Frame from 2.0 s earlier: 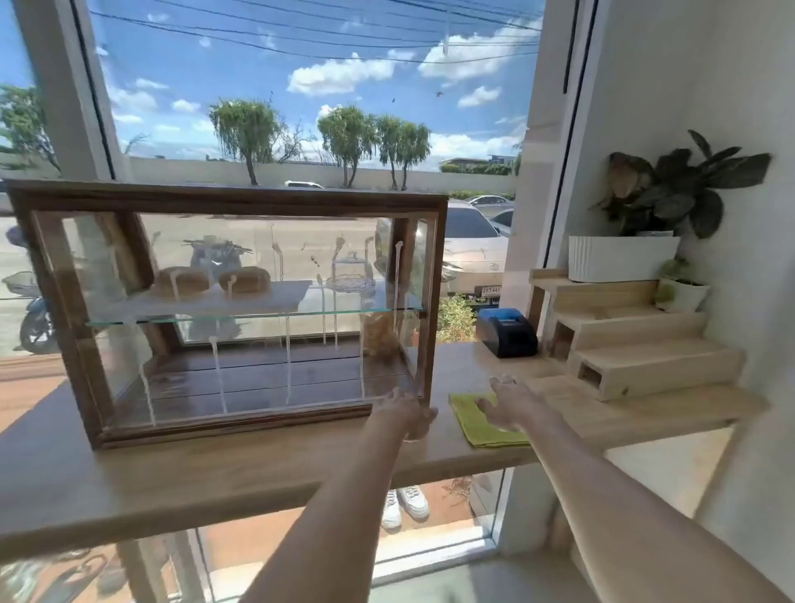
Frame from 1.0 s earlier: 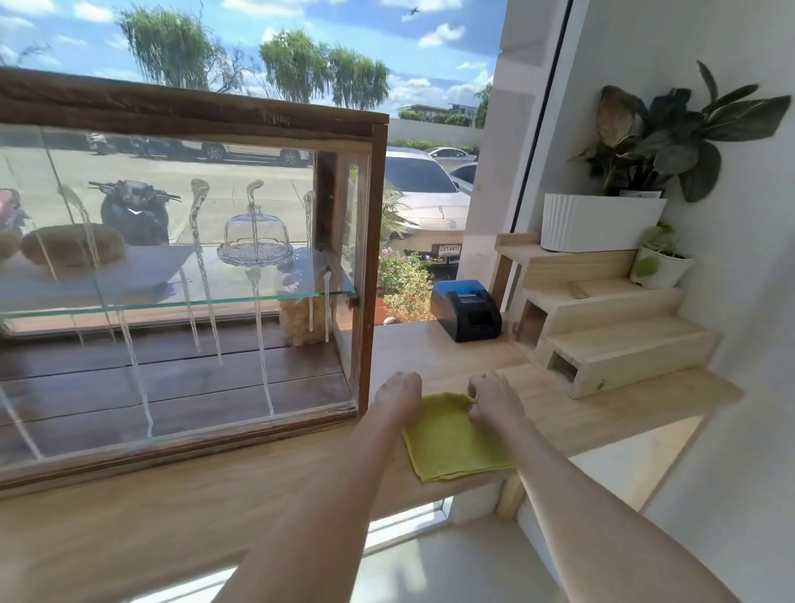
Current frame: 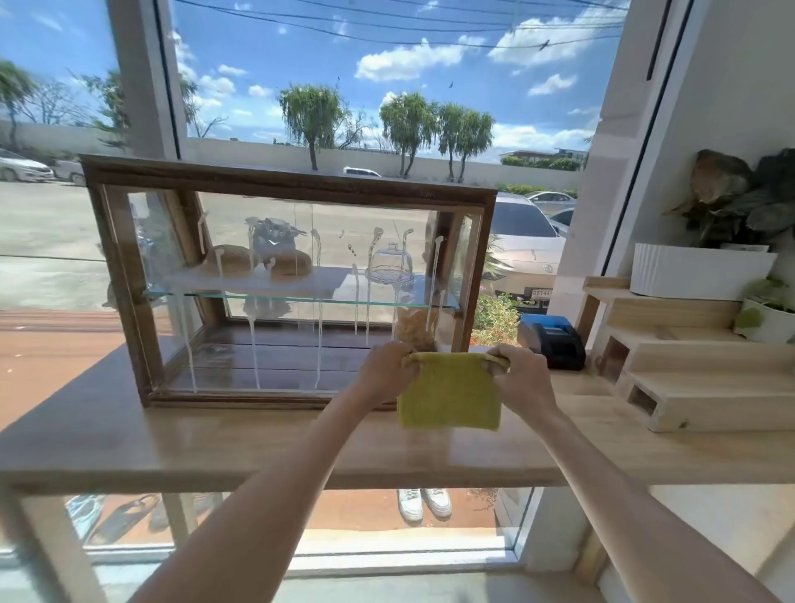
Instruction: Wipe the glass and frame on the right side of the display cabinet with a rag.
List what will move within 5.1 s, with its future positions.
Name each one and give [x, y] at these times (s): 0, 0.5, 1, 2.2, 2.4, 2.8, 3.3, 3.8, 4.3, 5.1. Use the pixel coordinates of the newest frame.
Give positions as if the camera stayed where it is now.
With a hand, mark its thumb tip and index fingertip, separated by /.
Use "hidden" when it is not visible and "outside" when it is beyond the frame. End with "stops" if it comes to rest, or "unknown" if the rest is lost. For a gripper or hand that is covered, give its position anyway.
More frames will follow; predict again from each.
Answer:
yellow cleaning rag: [450, 390] [401, 333] [407, 280] [436, 263] [429, 254] [430, 255] [416, 258] [410, 317] [408, 377] [438, 248]
left hand: [417, 362]/[414, 365] [375, 306]/[369, 315] [392, 252]/[391, 254] [384, 208]/[363, 167] [392, 206]/[367, 173] [393, 208]/[365, 174] [394, 208]/[366, 175] [395, 209]/[365, 182] [394, 208]/[364, 177] [394, 209]/[365, 175]
right hand: [491, 362]/[484, 362] [448, 309]/[447, 304] [461, 254]/[467, 246] [421, 255]/[466, 237] [410, 248]/[462, 226] [425, 256]/[440, 219] [408, 267]/[394, 239] [402, 325]/[384, 303] [402, 384]/[379, 373] [426, 255]/[427, 228]

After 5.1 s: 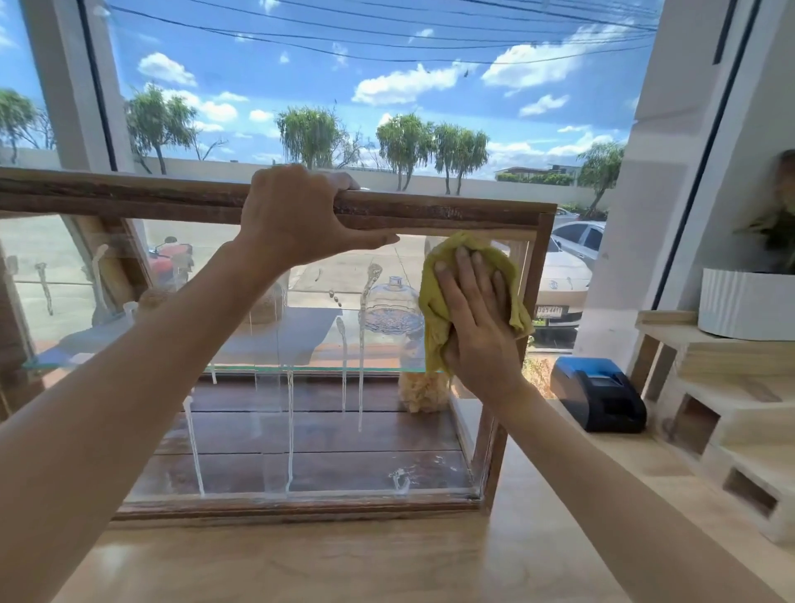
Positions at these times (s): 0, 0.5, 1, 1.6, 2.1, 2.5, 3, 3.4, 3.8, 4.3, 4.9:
yellow cleaning rag: [471, 298] [452, 401] [431, 481] [463, 316] [434, 430] [419, 490] [438, 418] [445, 298] [387, 289] [351, 355] [362, 485]
left hand: [399, 236]/[355, 187] [402, 239]/[358, 184] [401, 236]/[357, 191] [397, 236]/[353, 188] [400, 236]/[357, 185] [398, 235]/[356, 189] [381, 237]/[346, 200] [307, 234]/[273, 185] stops
right hand: [448, 303]/[448, 263] [434, 404]/[425, 371] [422, 491]/[392, 468] [439, 332]/[433, 294] [424, 435]/[399, 409] [422, 498]/[386, 484] [443, 426]/[410, 403] [438, 314]/[416, 267] [389, 303]/[350, 259] [345, 366]/[318, 337] [370, 496]/[329, 473]

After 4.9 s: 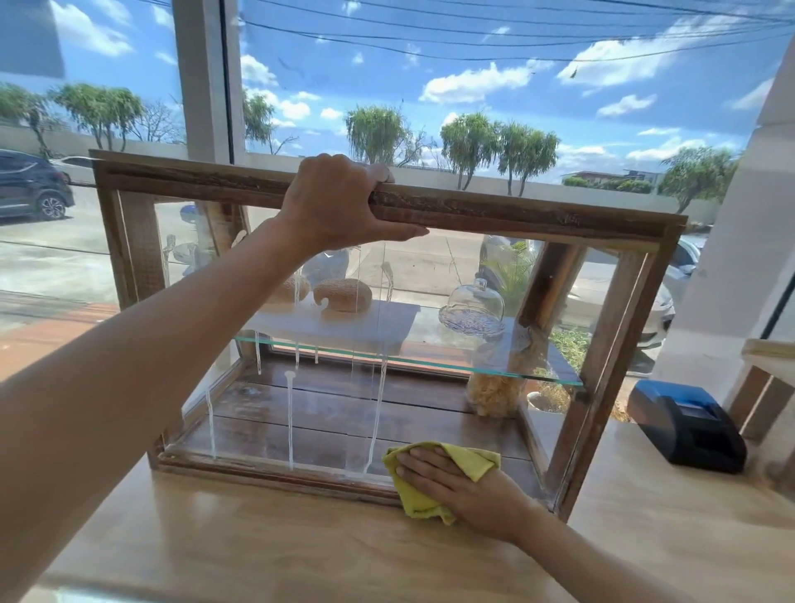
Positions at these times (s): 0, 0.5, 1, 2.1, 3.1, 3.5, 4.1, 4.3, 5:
yellow cleaning rag: [436, 477] [492, 319] [454, 317] [450, 363] [389, 377] [386, 464] [439, 293] [415, 297] [375, 458]
left hand: [426, 228]/[388, 184] [426, 227]/[389, 179] [428, 228]/[388, 182] [390, 226]/[355, 182] stops
right hand: [442, 490]/[405, 461] [487, 326]/[463, 299] [455, 321]/[422, 291] [451, 366]/[422, 341] [399, 380]/[360, 357] [391, 478]/[353, 450] [444, 305]/[410, 268] [416, 308]/[380, 271] [382, 459]/[347, 444]

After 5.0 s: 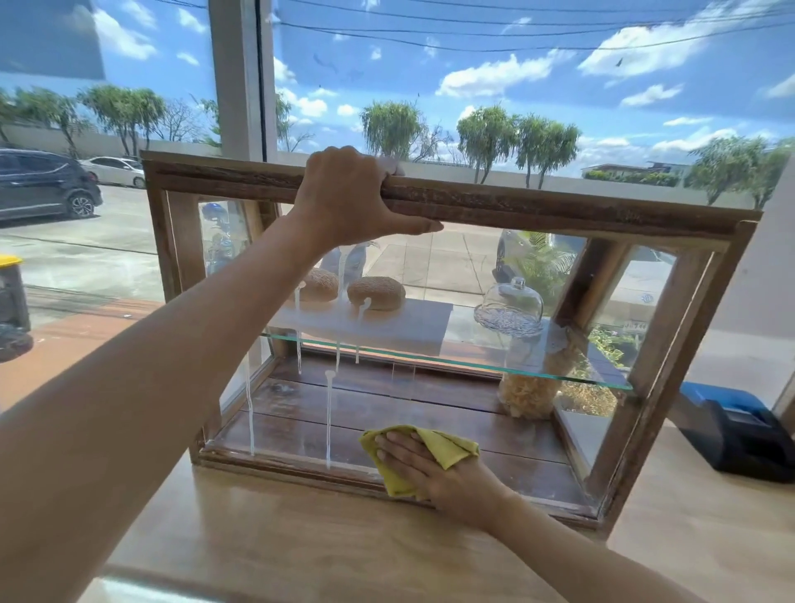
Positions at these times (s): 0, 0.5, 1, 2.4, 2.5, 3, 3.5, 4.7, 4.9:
yellow cleaning rag: [414, 459] [508, 343] [498, 471] [509, 433] [469, 403] [407, 478] [462, 491] [530, 463] [449, 399]
left hand: [444, 224]/[399, 185] [497, 234]/[454, 183] [500, 229]/[455, 187] [502, 232]/[451, 189] [502, 230]/[453, 187] [498, 231]/[450, 189] [499, 231]/[452, 186] [508, 234]/[449, 194] [501, 234]/[445, 198]
right hand: [421, 460]/[385, 444] [525, 354]/[484, 324] [504, 484]/[462, 456] [509, 439]/[483, 414] [485, 415]/[448, 386] [423, 500]/[379, 466] [479, 513]/[440, 502] [530, 469]/[498, 445] [470, 409]/[429, 383]

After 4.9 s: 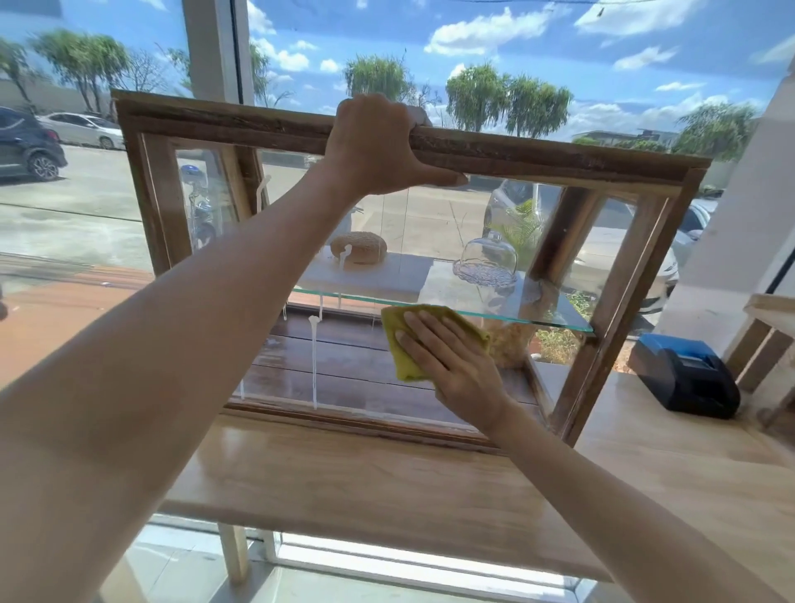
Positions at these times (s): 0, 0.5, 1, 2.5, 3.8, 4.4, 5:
yellow cleaning rag: [425, 341] [383, 414] [447, 427] [580, 419] [440, 441] [526, 456] [590, 472]
left hand: [471, 178]/[421, 146] [467, 177]/[424, 142] [469, 178]/[420, 141] [561, 194]/[497, 155] stops
right hand: [444, 350]/[407, 327] [397, 429]/[361, 412] [466, 440]/[431, 439] [568, 431]/[564, 395] [433, 460]/[411, 431] [544, 472]/[506, 422] [556, 471]/[549, 430]

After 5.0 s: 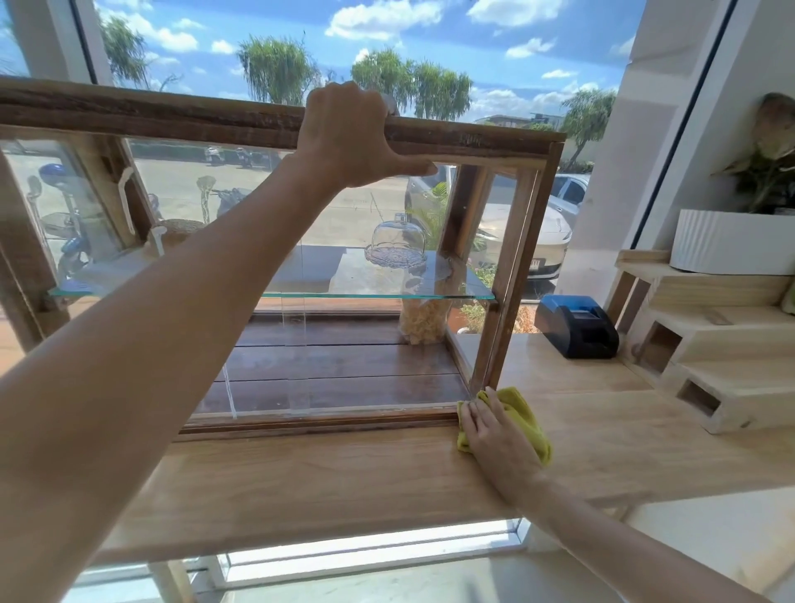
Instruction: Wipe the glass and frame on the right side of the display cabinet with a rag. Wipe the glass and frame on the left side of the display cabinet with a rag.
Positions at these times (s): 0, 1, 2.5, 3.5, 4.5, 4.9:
yellow cleaning rag: [507, 425] [418, 289] [253, 206] [245, 355] [226, 191] [220, 198]
left hand: [442, 168]/[381, 138] [382, 160]/[349, 118] [127, 142]/[113, 98] [130, 141]/[123, 100] stops
right hand: [479, 430]/[470, 394] [401, 304]/[405, 261] [246, 227]/[220, 167] [262, 364]/[211, 336] [235, 190]/[203, 164] [218, 200]/[193, 168]

